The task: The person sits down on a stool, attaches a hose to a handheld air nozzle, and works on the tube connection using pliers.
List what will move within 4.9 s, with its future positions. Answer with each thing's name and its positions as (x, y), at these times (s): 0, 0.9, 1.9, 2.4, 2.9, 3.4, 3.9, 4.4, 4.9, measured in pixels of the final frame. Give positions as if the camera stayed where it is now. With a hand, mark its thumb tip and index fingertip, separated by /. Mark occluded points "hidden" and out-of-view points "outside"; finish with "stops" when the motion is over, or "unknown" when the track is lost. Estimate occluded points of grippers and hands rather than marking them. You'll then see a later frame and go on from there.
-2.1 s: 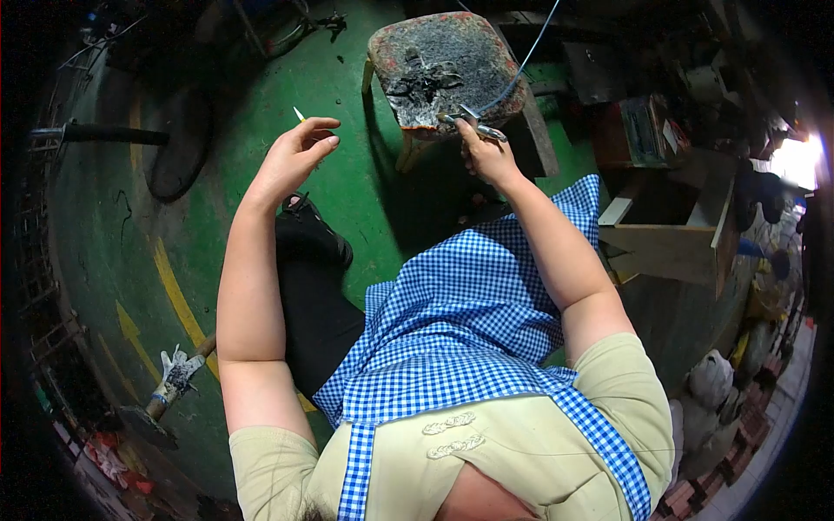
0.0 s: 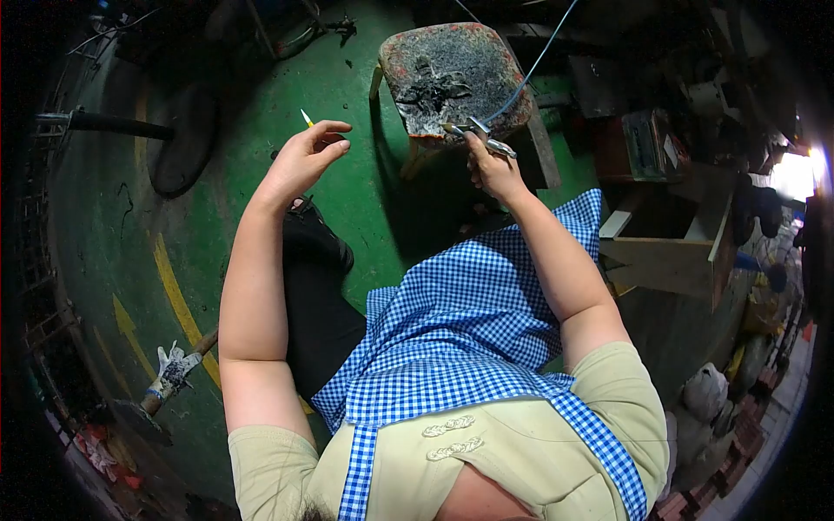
metal air nozzle gun with blue hose: (489, 142) (484, 145) (488, 145) (488, 149) (507, 146) (522, 140) (519, 135) (522, 131) hidden
small brass-tipped nozzle cap: hidden hidden hidden hidden (470, 124) (485, 122) (481, 115) (486, 111) hidden
right hand: (467, 138)/(473, 162) (464, 142)/(473, 168) (465, 142)/(473, 168) (467, 147)/(474, 169) (511, 136)/(483, 157) (536, 138)/(511, 169) (527, 132)/(508, 163) (533, 128)/(515, 162) unknown

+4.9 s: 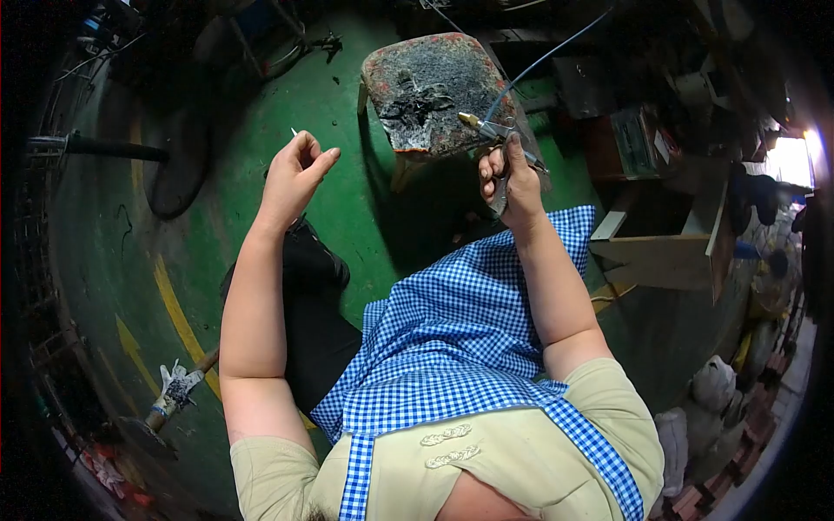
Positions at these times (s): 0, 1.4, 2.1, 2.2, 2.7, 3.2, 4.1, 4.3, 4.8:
left hand: (335, 152)/(312, 164) (324, 149)/(304, 162) (329, 149)/(307, 161) (328, 149)/(307, 162) (327, 146)/(305, 161) (344, 155)/(323, 165) (354, 156)/(333, 160) (351, 160)/(332, 164) (358, 162)/(338, 166)

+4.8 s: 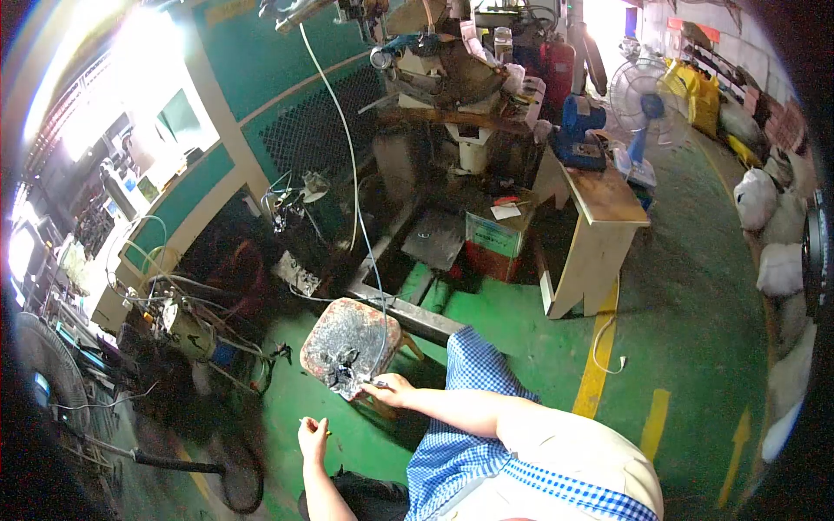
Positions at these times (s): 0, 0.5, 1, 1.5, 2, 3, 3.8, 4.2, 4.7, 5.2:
metal air nozzle gun with blue hose: (375, 383) (380, 374) (374, 374) (375, 374) (388, 373) (417, 408) (419, 418) (426, 417) (424, 414) (415, 411)
small brass-tipped nozzle cap: hidden hidden (358, 375) (361, 377) (371, 375) hidden (399, 423) (401, 425) (403, 424) (389, 424)
left hand: (325, 420)/(317, 428) (322, 418)/(312, 427) (317, 416)/(310, 426) (316, 416)/(309, 425) (319, 414)/(313, 412) (407, 411)/(399, 395) (390, 439)/(393, 430) (398, 437)/(401, 424) (393, 431)/(390, 416) (393, 437)/(381, 419)
right hand: (362, 387)/(372, 393) (365, 375)/(373, 391) (365, 370)/(374, 388) (364, 377)/(378, 392) (380, 373)/(383, 391) (414, 418)/(408, 412) (415, 431)/(417, 433) (424, 433)/(422, 432) (420, 429)/(422, 432) (417, 425)/(417, 427)

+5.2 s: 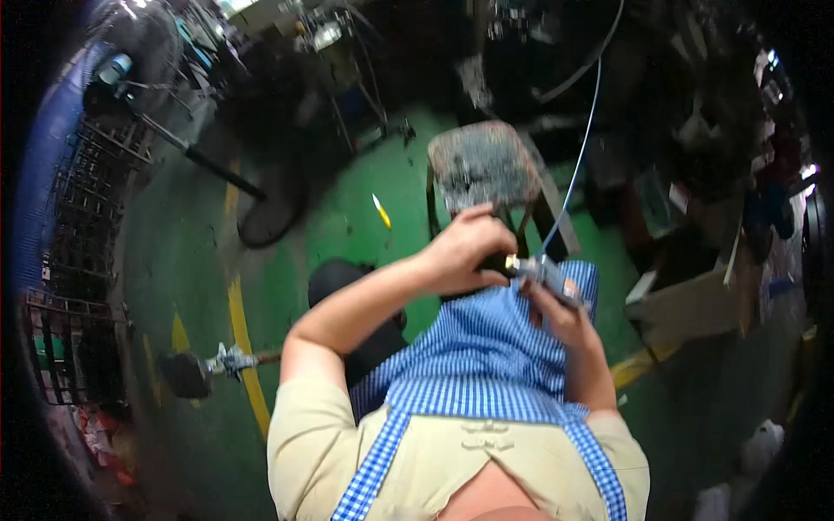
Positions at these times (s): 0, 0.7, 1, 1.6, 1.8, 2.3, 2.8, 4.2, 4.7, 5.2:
metal air nozzle gun with blue hose: (542, 274) (549, 272) (550, 272) (559, 214) (561, 216) (555, 217) (524, 218) (455, 153) (448, 145) (464, 152)
small brass-tipped nozzle cap: (503, 263) (505, 251) (507, 255) (470, 163) (477, 149) (484, 154) stops
needle-nose pliers with yellow-green handles: hidden hidden hidden hidden hidden hidden hidden hidden (757, 153) (736, 230)
left hand: (505, 279)/(514, 252) (507, 269)/(518, 252) (506, 263)/(510, 251) (481, 166)/(475, 159) (481, 151)/(477, 145) (487, 172)/(490, 164) (524, 226)/(524, 204) (455, 157)/(454, 168) (447, 146)/(445, 162) (464, 155)/(467, 157)
right hand: (532, 287)/(527, 290) (536, 283)/(528, 287) (538, 283)/(532, 283) (545, 210)/(542, 214) (544, 216)/(545, 216) (540, 220)/(540, 217) (520, 247)/(532, 228) (757, 162)/(762, 168) (758, 158)/(761, 160) (738, 244)/(733, 240)

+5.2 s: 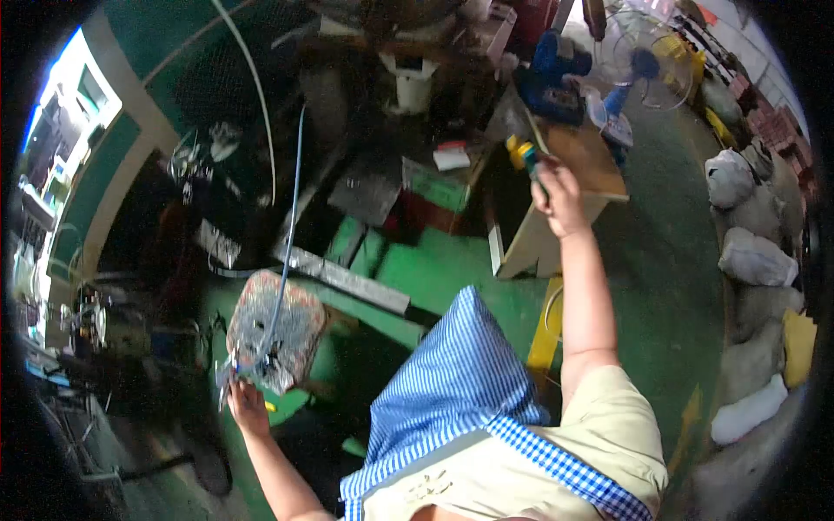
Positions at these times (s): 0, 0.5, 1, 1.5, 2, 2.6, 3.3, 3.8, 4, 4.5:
metal air nozzle gun with blue hose: (228, 375) (232, 415) (264, 423) (268, 415) (264, 411) (257, 409) (236, 391) stops
needle-nose pliers with yellow-green handles: (526, 154) (358, 357) (317, 403) (314, 398) (314, 390) (320, 362) (320, 343) stops
left hand: (229, 379)/(235, 375) (232, 423)/(238, 410) (265, 424)/(272, 424) (268, 418)/(278, 413) (263, 415)/(277, 405) (250, 413)/(272, 405) (230, 397)/(251, 394) (227, 397)/(249, 395) (228, 396)/(250, 396) (234, 393)/(253, 395)
right hand: (543, 167)/(533, 167) (373, 368)/(359, 357) (332, 418)/(324, 413) (320, 415)/(324, 404) (318, 405)/(323, 394) (324, 378)/(330, 372) (323, 356)/(332, 353) stops

